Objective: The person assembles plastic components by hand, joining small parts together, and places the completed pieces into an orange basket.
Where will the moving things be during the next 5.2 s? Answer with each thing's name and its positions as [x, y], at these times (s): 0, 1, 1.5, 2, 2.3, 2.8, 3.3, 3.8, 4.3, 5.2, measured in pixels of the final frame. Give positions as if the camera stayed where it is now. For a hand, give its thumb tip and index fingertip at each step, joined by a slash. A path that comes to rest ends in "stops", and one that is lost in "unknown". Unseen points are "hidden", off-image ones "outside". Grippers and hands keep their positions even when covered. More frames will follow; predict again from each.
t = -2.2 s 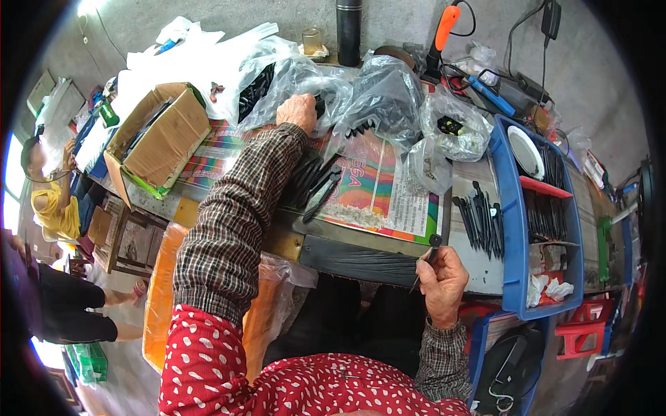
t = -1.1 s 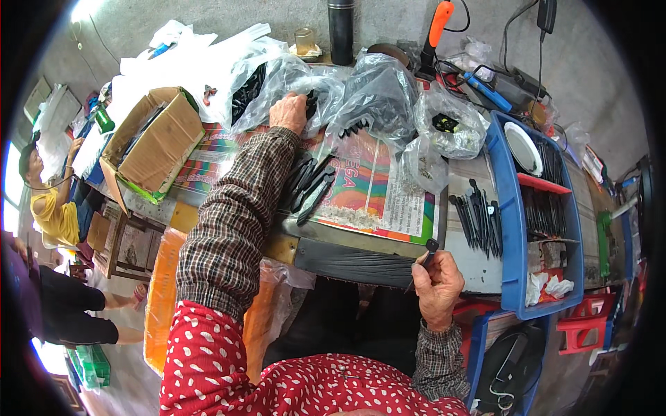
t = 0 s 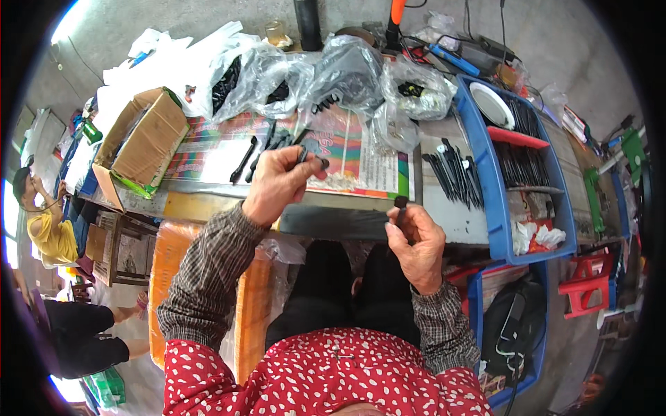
black plastic compass leg with pointed tip: [401, 215] [375, 266] [368, 277] [366, 279] [364, 280] [363, 284] [363, 289] [361, 295] [359, 297] [362, 290]
black plastic compass leg with flat head: [308, 158] [340, 258] [334, 260] [339, 262] [342, 263] [342, 262] [344, 263] [342, 264] [340, 266] [341, 283]
left hand: [318, 162]/[320, 172] [356, 268]/[360, 264] [349, 268]/[349, 266] [353, 268]/[354, 261] [355, 269]/[358, 263] [357, 269]/[358, 265] [357, 272]/[358, 267] [351, 274]/[354, 270] [349, 273]/[352, 269] [340, 292]/[344, 288]
right hand: [387, 227]/[393, 218] [368, 278]/[367, 272] [361, 290]/[361, 285] unknown

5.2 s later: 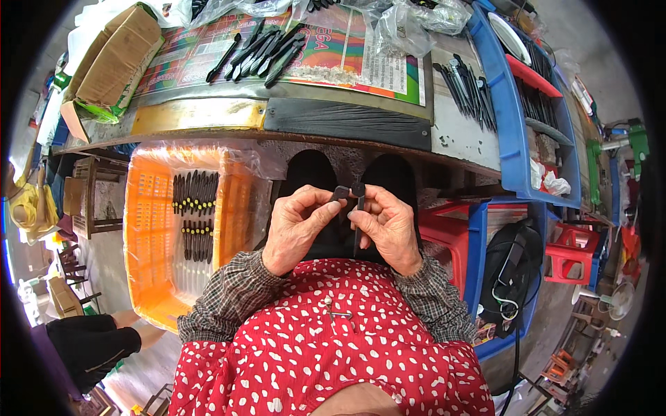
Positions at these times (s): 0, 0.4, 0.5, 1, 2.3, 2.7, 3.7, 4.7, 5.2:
black plastic compass leg with flat head: [336, 197] [348, 198] [349, 198] [353, 200] [367, 201] [366, 196] [316, 164] [214, 147] [215, 150]
left hand: [334, 207]/[339, 203] [347, 208]/[351, 206] [350, 207]/[354, 205] [351, 208]/[357, 206] [367, 210]/[368, 211] [370, 203]/[369, 207] [316, 171]/[322, 173] [212, 152]/[216, 150] [213, 155]/[217, 155]
right hand: [351, 214]/[351, 192] [350, 216]/[351, 191] [351, 215]/[351, 189] [349, 218]/[350, 185] [375, 195]/[374, 196] [371, 189]/[374, 190] [316, 155]/[323, 156] outside outside

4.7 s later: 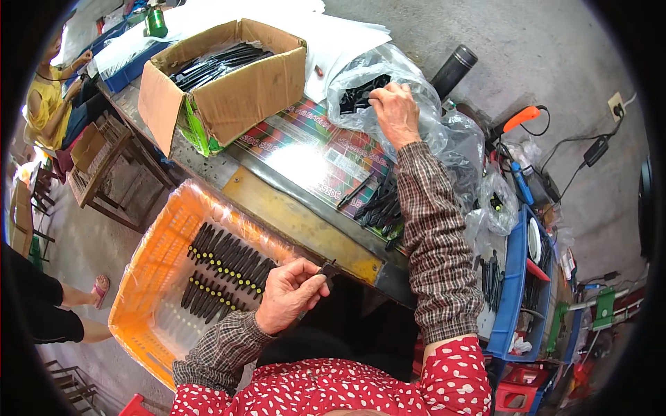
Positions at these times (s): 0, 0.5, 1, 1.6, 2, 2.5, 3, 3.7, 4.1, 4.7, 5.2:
black plastic compass leg with flat head: [324, 274] [318, 273] [330, 282] [393, 340] [403, 348] [405, 355] [401, 357] [394, 361] [398, 362] [393, 364] [391, 362]
black plastic compass top with stem: hidden hidden [396, 169] [428, 320] [431, 338] [427, 347] [418, 353] [413, 356] [410, 358] [402, 359] [399, 357]
left hand: [322, 279]/[322, 276] [317, 278]/[318, 278] [327, 287]/[328, 287] [389, 343]/[389, 343] [400, 352]/[400, 351] [401, 359]/[403, 357] [397, 364]/[401, 361] [393, 365]/[397, 360] [396, 368]/[397, 364] [393, 367]/[390, 370] [392, 363]/[389, 369]
right hand: [373, 103]/[373, 99] [369, 107]/[370, 102] [408, 179]/[409, 170] [432, 324]/[436, 312] [436, 339]/[438, 329] [434, 344]/[431, 337] [424, 352]/[421, 345] [418, 358]/[417, 350] [414, 358]/[413, 351] [403, 354]/[401, 354] [402, 352]/[397, 351]

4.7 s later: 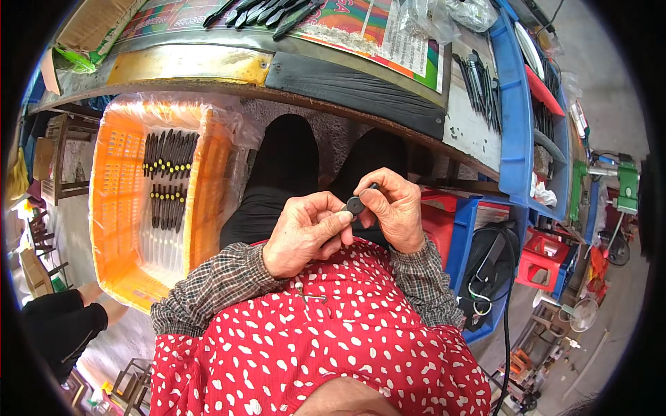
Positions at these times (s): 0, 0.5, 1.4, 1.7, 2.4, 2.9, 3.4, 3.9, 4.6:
black plastic compass leg with flat head: [348, 210] [347, 208] [337, 171] [332, 167] [333, 169] [333, 170] [331, 170] [330, 164] [328, 153]
black plastic compass top with stem: [360, 201] [358, 199] [351, 160] [344, 158] [344, 160] [344, 161] [343, 161] [342, 154] [340, 142]
tiny metal screw: hidden hidden hidden hidden hidden hidden hidden [431, 12] [432, 33]
left hand: [347, 214]/[348, 222] [347, 210]/[348, 220] [338, 176]/[340, 180] [331, 173]/[334, 174] unknown
right hand: [360, 192]/[358, 193] [360, 190]/[356, 191] [462, 19]/[460, 18] [433, 17]/[433, 15] [426, 23]/[427, 22] [430, 19]/[431, 21] [439, 8]/[443, 8] [436, 15]/[436, 10] [438, 44]/[438, 35]

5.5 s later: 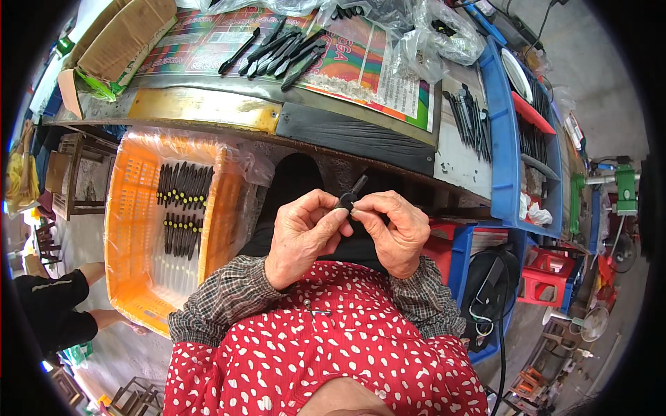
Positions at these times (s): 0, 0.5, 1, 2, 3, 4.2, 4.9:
tiny metal screw: [351, 210] [347, 207] [344, 204] [347, 195] [349, 196] [354, 205] [352, 208]
right hand: [356, 213]/[362, 204] [354, 212]/[363, 202] [349, 205]/[359, 198] [352, 200]/[364, 197] [353, 201]/[364, 200] [349, 210]/[354, 200] [346, 213]/[353, 202]

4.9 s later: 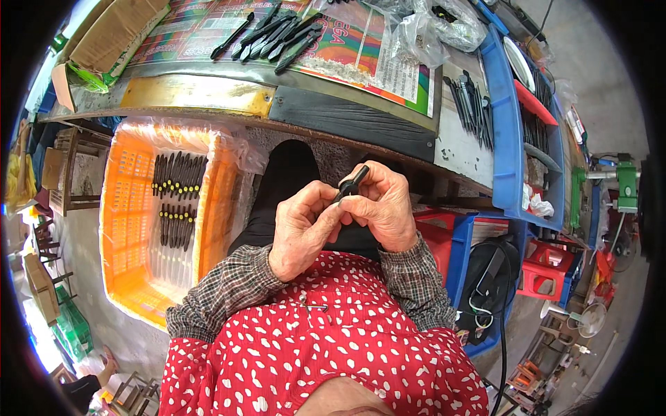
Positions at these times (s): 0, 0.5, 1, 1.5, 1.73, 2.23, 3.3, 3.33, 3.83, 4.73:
black plastic compass leg with flat head: [337, 198] [337, 199] [338, 199] [337, 199] [347, 207] [345, 210] [342, 205] [342, 204] [338, 202] [329, 162]
black plastic compass top with stem: [353, 183] [352, 184] [352, 184] [352, 185] [359, 197] [356, 200] [354, 191] [355, 190] [356, 187] [341, 148]
left hand: [342, 206]/[342, 204] [341, 206]/[343, 206] [343, 207]/[344, 207] [342, 208]/[344, 208] [347, 212]/[350, 211] [345, 213]/[348, 214] [342, 209]/[345, 210] [342, 209]/[345, 210] [344, 210]/[342, 188] [320, 171]/[328, 144]
right hand: [342, 199]/[349, 188] [342, 200]/[349, 189] [343, 197]/[347, 191] [343, 197]/[345, 190] [357, 187]/[350, 186] [356, 182]/[348, 193] [352, 193]/[349, 185] [351, 193]/[349, 184] [349, 190]/[352, 186] [461, 25]/[462, 25]

